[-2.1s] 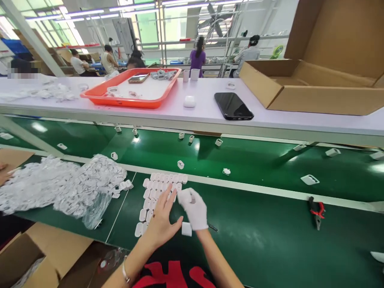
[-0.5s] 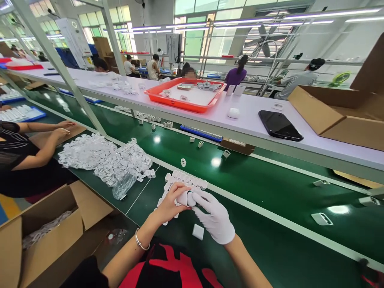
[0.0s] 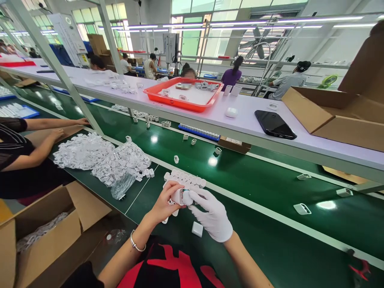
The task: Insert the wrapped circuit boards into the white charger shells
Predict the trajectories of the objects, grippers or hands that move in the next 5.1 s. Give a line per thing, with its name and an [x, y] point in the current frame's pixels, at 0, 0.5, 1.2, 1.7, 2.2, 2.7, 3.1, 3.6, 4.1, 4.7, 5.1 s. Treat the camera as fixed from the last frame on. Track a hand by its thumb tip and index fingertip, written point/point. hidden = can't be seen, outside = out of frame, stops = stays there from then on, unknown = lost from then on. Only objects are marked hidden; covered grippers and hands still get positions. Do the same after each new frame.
white charger shell: [178, 196] [178, 198] [219, 205] [220, 206] stops
wrapped circuit board: [187, 197] [180, 196] hidden hidden hidden hidden hidden hidden hidden hidden hidden
charger shell with yellow parts inside: hidden hidden [203, 148] [203, 148] [178, 170] [145, 199] [143, 193] [140, 192] [141, 193] stops
white plug cap: hidden hidden hidden hidden hidden hidden hidden [140, 174] [139, 183] [131, 184] [131, 185]
left hand: [187, 203]/[185, 187] [184, 204]/[184, 188] [152, 195]/[160, 195] unknown
right hand: [191, 200]/[184, 191] [184, 200]/[180, 185] [213, 191]/[215, 194] [197, 145]/[205, 143] unknown

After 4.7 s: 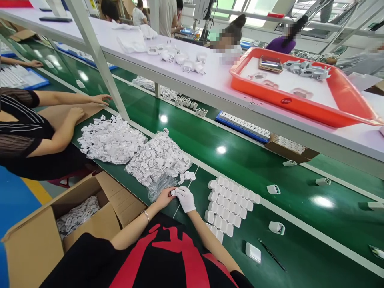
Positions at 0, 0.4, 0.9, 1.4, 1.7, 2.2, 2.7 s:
charger shell with yellow parts inside: [172, 193] [171, 194] [171, 194] [172, 194] [168, 194] [170, 195] [188, 189]
white plug cap: [175, 192] [174, 193] [174, 192] [177, 191] [176, 192] [177, 192] [193, 186]
left hand: [175, 195]/[178, 189] [175, 195]/[179, 190] [173, 191]/[177, 189] [176, 189]/[177, 187] [177, 189]/[177, 187] [176, 187]/[177, 187] [185, 188]/[188, 186]
right hand: [176, 191]/[173, 190] [175, 190]/[174, 190] [175, 192]/[173, 190] [179, 187]/[176, 185] [178, 186]/[175, 185] [179, 187]/[176, 185] [192, 188]/[191, 182]

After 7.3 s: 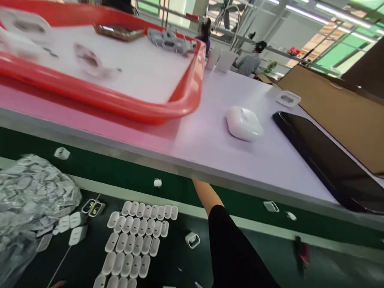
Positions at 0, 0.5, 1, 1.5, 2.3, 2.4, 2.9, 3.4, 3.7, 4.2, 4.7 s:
white charger shell: [192, 239] [192, 239] [192, 239] [192, 239] [192, 239] [192, 239] [192, 239] [199, 238] [213, 196] hidden hidden
pair of charger shells with yellow parts: hidden hidden [161, 182] [57, 272] [70, 267] stops
wrapped circuit board: [158, 183] [158, 183] [158, 183] [158, 183] [158, 183] [158, 183] [158, 183] [93, 170] [115, 204] outside outside
wrapped circuit board: [291, 216] [291, 216] [291, 216] [291, 216] [291, 216] [291, 216] [291, 216] [291, 216] [291, 216] [235, 206] [196, 268]

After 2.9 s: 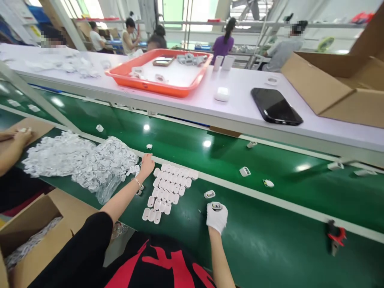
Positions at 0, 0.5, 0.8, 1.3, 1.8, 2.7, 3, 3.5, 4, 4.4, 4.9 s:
white charger shell: [209, 194] [211, 177] [217, 142] [168, 184] stops
white charger shell: [216, 207] [205, 203] [196, 199] [172, 190] stops
wrapped circuit board: [149, 146] [147, 140] [159, 153] [190, 217] [190, 213] stops
wrapped circuit board: [268, 183] [268, 183] [268, 183] [246, 170] [210, 199] [224, 209] [208, 215] [201, 233] [196, 235] [197, 241] [200, 247]
white charger shell: hidden hidden hidden hidden hidden [177, 187] [194, 210] [187, 217] [185, 216] [184, 218] [188, 225]
left hand: [156, 158]/[155, 154] [153, 140]/[150, 139] [162, 156]/[160, 151] [186, 218]/[194, 212] [186, 212]/[192, 205] [184, 197]/[185, 198] [195, 216]/[196, 203] [192, 225]/[194, 207] [192, 223]/[195, 209] [192, 224]/[195, 210] [193, 227]/[196, 214]
right hand: [210, 201]/[216, 199] [206, 182]/[208, 177] [206, 156]/[209, 151] [245, 169]/[245, 167] [205, 201]/[213, 192] [226, 201]/[222, 197] [209, 214]/[212, 204] [202, 233]/[204, 222] [198, 230]/[199, 222] [197, 229]/[200, 228] [195, 229]/[197, 236]

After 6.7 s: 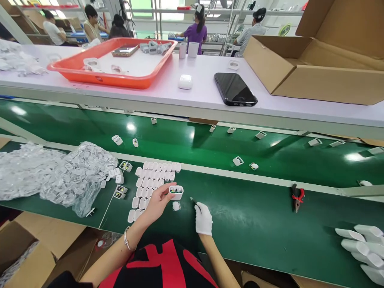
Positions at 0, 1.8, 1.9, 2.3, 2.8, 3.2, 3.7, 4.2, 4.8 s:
white charger shell: [176, 192] [179, 196] [180, 184] [177, 171] [175, 157] stops
wrapped circuit board: [254, 166] [254, 166] [254, 166] [254, 166] [214, 163] [187, 227] [191, 218] [175, 235] hidden
white charger shell: hidden hidden hidden hidden hidden [166, 178] [176, 204] [173, 216] [173, 221]
black tweezers: [194, 202] [200, 208] stops
left hand: [174, 191]/[176, 184] [176, 193]/[178, 185] [175, 182]/[176, 175] unknown
right hand: [198, 200]/[194, 201] [175, 194]/[177, 183] [176, 182]/[177, 177] unknown

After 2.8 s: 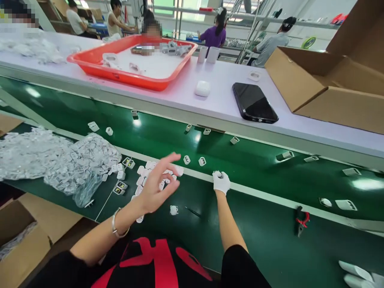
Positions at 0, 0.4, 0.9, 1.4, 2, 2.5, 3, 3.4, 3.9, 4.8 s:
wrapped circuit board: [174, 210] [174, 210] [174, 210] [174, 210] [174, 210] [174, 210] [174, 210] [172, 211] [179, 209] [180, 221]
wrapped circuit board: [218, 174] [183, 234] [192, 221] [180, 231] hidden hidden hidden hidden hidden hidden
white charger shell: hidden [168, 183] [176, 214] [173, 229] [173, 235] [198, 168] [200, 164] stops
white charger shell: hidden hidden hidden hidden hidden [179, 191] [181, 189] [175, 190] [168, 209] [170, 217]
right hand: [215, 171]/[217, 172] [183, 231]/[185, 226] [191, 220]/[195, 205] [185, 221]/[184, 204] [181, 207]/[181, 189] [192, 167]/[190, 169] [195, 185]/[194, 180] [172, 218]/[171, 206] [175, 218]/[181, 203] [178, 237]/[183, 216]

